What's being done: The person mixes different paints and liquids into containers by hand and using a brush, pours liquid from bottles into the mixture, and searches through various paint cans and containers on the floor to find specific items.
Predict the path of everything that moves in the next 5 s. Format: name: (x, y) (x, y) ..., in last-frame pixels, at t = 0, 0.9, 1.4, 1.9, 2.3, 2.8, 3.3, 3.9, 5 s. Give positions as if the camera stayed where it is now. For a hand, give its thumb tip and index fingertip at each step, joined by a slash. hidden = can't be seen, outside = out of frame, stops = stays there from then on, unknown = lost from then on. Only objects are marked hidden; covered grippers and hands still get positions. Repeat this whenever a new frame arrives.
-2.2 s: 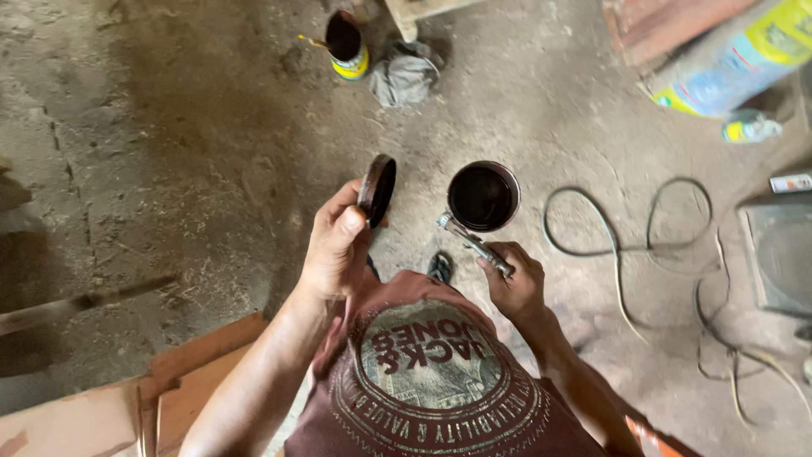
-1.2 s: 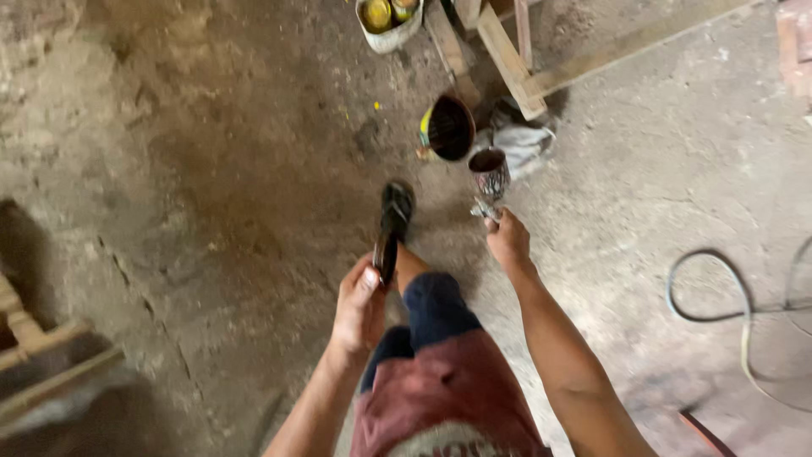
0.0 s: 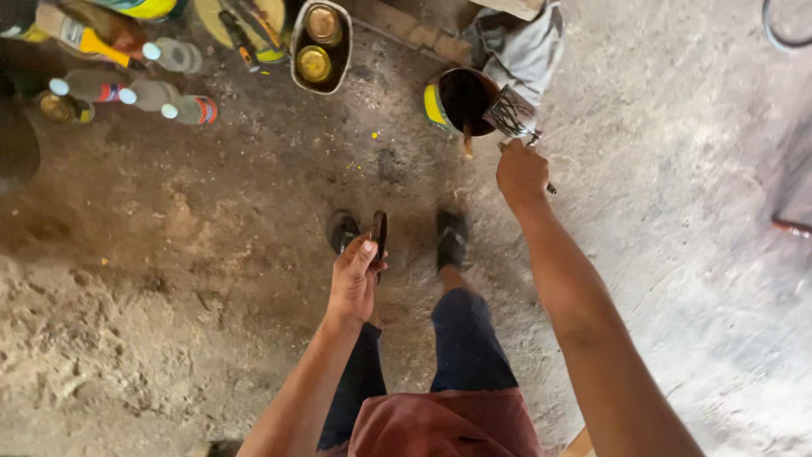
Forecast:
metal spray gun with paint cup: (514, 122) (496, 327) (488, 250) (476, 172) (500, 150) (441, 158) (393, 137) (403, 152) (401, 110)
dark round cup lid: (379, 237) (403, 373) (368, 244) (421, 195) (427, 185) stops
left hand: (369, 244)/(377, 234) (388, 391)/(401, 359) (357, 244)/(369, 238) (423, 185)/(422, 196) (411, 177)/(399, 183) (414, 196)/(414, 155) (400, 168)/(398, 150) (399, 173)/(389, 134) (394, 145)/(378, 116)
right hand: (507, 155)/(513, 155) (467, 354)/(475, 348) (478, 274)/(483, 269) (457, 206)/(466, 200) (478, 183)/(491, 179) (431, 180)/(440, 176) (402, 182)/(401, 167) (402, 182)/(400, 173) (421, 191)/(429, 179)

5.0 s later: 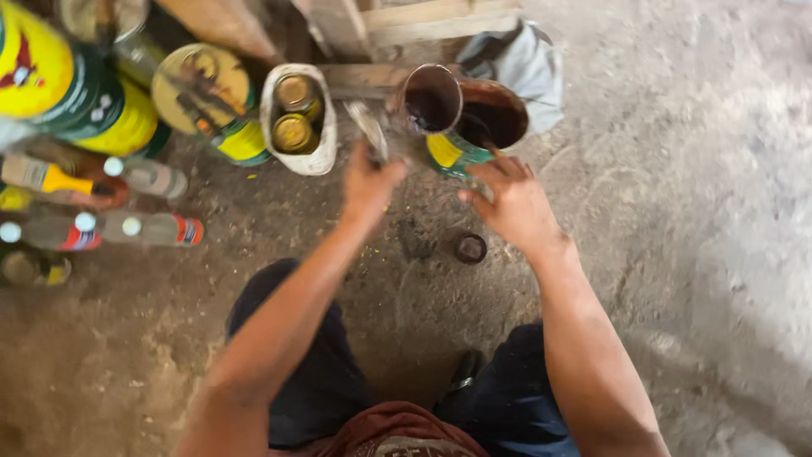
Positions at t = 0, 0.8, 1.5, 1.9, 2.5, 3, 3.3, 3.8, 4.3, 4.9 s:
metal spray gun with paint cup: (403, 114) (508, 60) (510, 58) (478, 71) (477, 68) (490, 68) (491, 64) (423, 97) (431, 155) (407, 145)
left hand: (407, 160)/(378, 139) (491, 83)/(510, 32) (496, 94)/(493, 43) (464, 108)/(450, 50) (474, 96)/(442, 46) (490, 99)/(466, 49) (486, 90)/(473, 38) (415, 118)/(384, 107) (424, 175)/(405, 146) (416, 168)/(405, 165)
right hand: (463, 201)/(469, 173) (424, 235)/(426, 205) (456, 235)/(463, 215) outside outside (764, 213)/(803, 173) (470, 260)/(467, 243) (453, 249)/(452, 233) (443, 247)/(440, 219) (433, 257)/(430, 230)

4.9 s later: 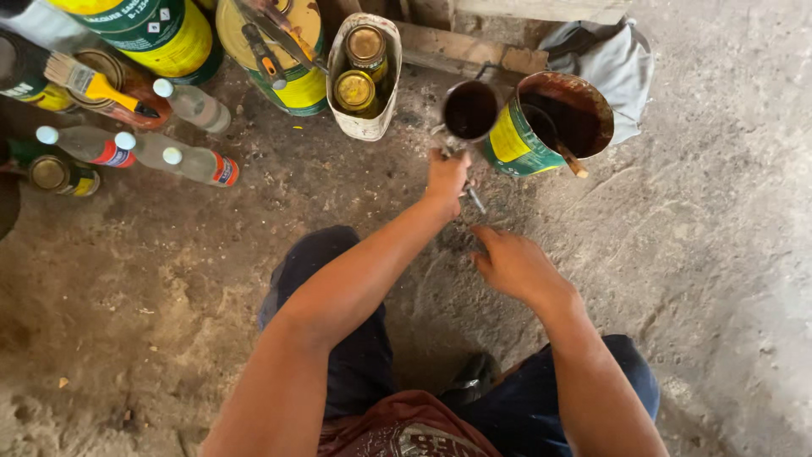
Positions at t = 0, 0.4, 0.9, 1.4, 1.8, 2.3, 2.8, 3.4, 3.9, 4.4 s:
metal spray gun with paint cup: (462, 127) (464, 123) (376, 182) (357, 181) stops
clear glass bottle with red label: (150, 149) (150, 149) (150, 149) (150, 149) (131, 145) (108, 178) (84, 212) (121, 183) stops
left hand: (467, 155)/(455, 149) (467, 145)/(454, 147) (388, 204)/(390, 208) (291, 156)/(273, 145) (185, 143)/(173, 137) (136, 156)/(123, 155) (64, 201)/(52, 205) (55, 195)/(72, 197) (62, 167)/(70, 171) (140, 189)/(86, 194)
right hand: (474, 257)/(475, 227) (466, 256)/(467, 222) (453, 235)/(456, 204) (424, 240)/(426, 209) (414, 239)/(423, 210) (419, 231)/(423, 204) (379, 248)/(378, 226) (410, 268)/(407, 246) (414, 287)/(407, 264) (370, 263)/(363, 239)

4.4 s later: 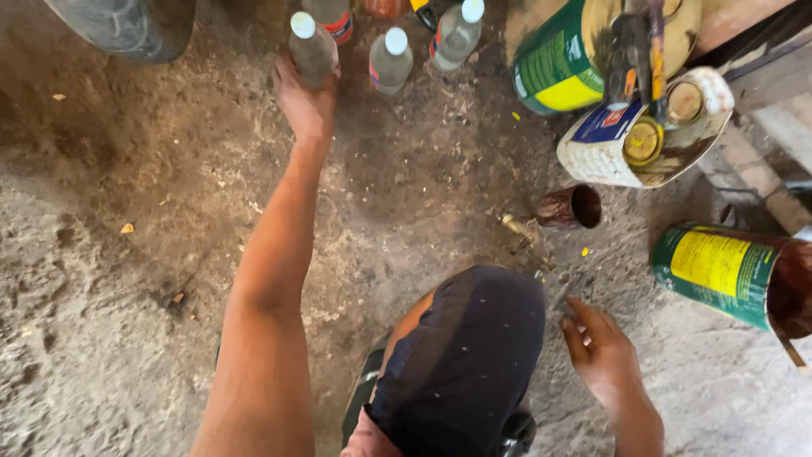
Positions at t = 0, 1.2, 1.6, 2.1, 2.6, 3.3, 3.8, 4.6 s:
metal spray gun with paint cup: (556, 213) (556, 213) (556, 213) (556, 213) (556, 213) (556, 213) (556, 213) (659, 259)
clear glass bottle with red label: (391, 61) (391, 61) (390, 64) (726, 287) (731, 302) (692, 286) (683, 302) (773, 341)
clear glass bottle with red label: (312, 53) (275, 14) stops
small white bottle cap: (396, 41) (396, 41) (527, 119) outside hidden hidden (455, 228) (455, 228)
right hand: (564, 327)/(570, 300) (572, 287)/(580, 256) (623, 336)/(634, 303) (733, 349)/outside (765, 333)/outside (687, 313)/(774, 300) (666, 315)/(743, 303) (776, 362)/outside

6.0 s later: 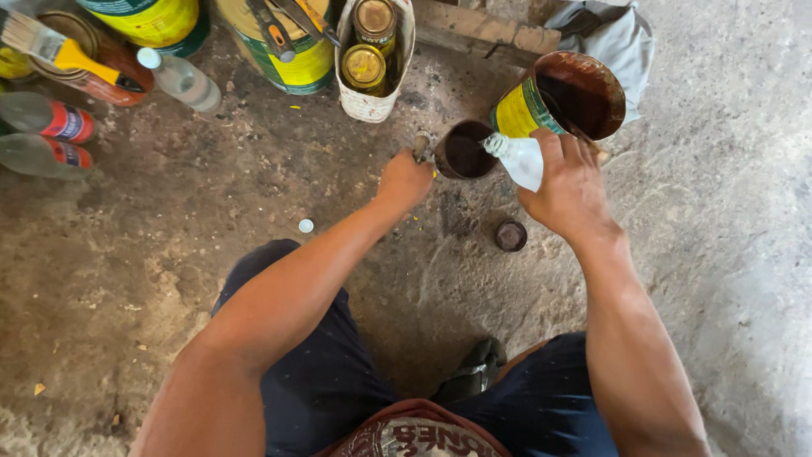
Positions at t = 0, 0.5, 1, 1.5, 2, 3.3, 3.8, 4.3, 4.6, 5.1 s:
metal spray gun with paint cup: (454, 151) (442, 105) (397, 88) (295, 72) (385, 103) (459, 128) stops
clear glass bottle with red label: (520, 159) (483, 146) (432, 136) (430, 141) stops
small stained paintbrush with yellow handle: (308, 13) (308, 13) (308, 13) (308, 13) outside (498, 151) (519, 124) (495, 143) (504, 142) (530, 141)
left hand: (425, 164)/(413, 159) (410, 129)/(402, 122) (375, 119)/(368, 116) (287, 113)/(292, 113) (349, 107)/(356, 116) (433, 120)/(398, 109) (428, 119)/(427, 130) (427, 116)/(428, 132) (433, 115)/(423, 116) (436, 116)/(411, 103)
right hand: (525, 180)/(536, 131) (457, 155)/(500, 127) (418, 153)/(458, 114) (326, 25)/(336, 15) (585, 40)/(569, 20) (497, 153)/(506, 147) (503, 145)/(509, 139) (491, 147)/(495, 132) (497, 149)/(498, 134) (522, 149)/(530, 146)

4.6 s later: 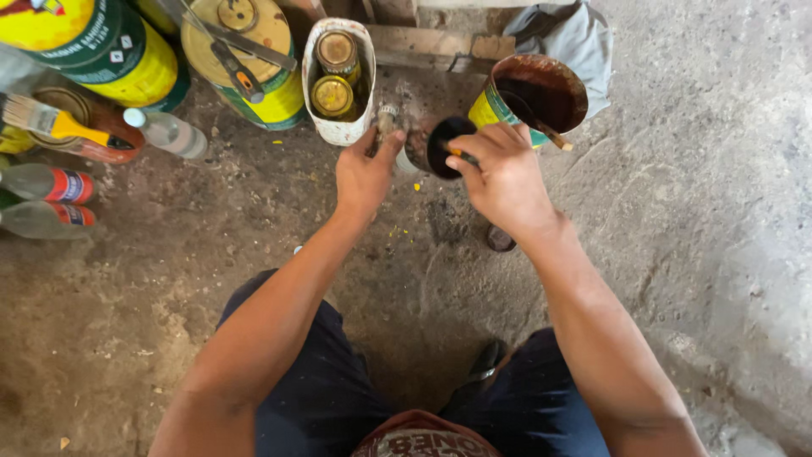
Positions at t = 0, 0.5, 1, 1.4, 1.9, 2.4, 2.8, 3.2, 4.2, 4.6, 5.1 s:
metal spray gun with paint cup: (429, 145) (425, 143) (425, 146) (419, 134) (420, 131) (422, 145) (423, 148) (414, 144) (413, 145) (417, 148) (416, 142)
small stained paintbrush with yellow handle: (454, 151) (477, 147) (446, 166) (459, 131) (441, 147) (473, 128) (474, 134) (479, 159) (460, 130) (439, 155) (449, 145)
left hand: (396, 134)/(390, 136) (400, 135)/(377, 126) (400, 136)/(389, 145) (389, 131)/(394, 145) (390, 135)/(397, 158) (389, 139)/(393, 142) (389, 136)/(368, 124) (387, 133)/(352, 119) (384, 137)/(375, 148) (388, 137)/(384, 154) (385, 134)/(381, 145)
right hand: (455, 158)/(452, 144) (477, 155)/(484, 151) (450, 162)/(446, 153) (457, 156)/(460, 148) (458, 150)/(462, 135) (482, 127)/(486, 122) (480, 130)/(489, 135) (486, 143)/(495, 144) (467, 143)/(473, 133) (439, 159)/(439, 141) (443, 170)/(446, 155)

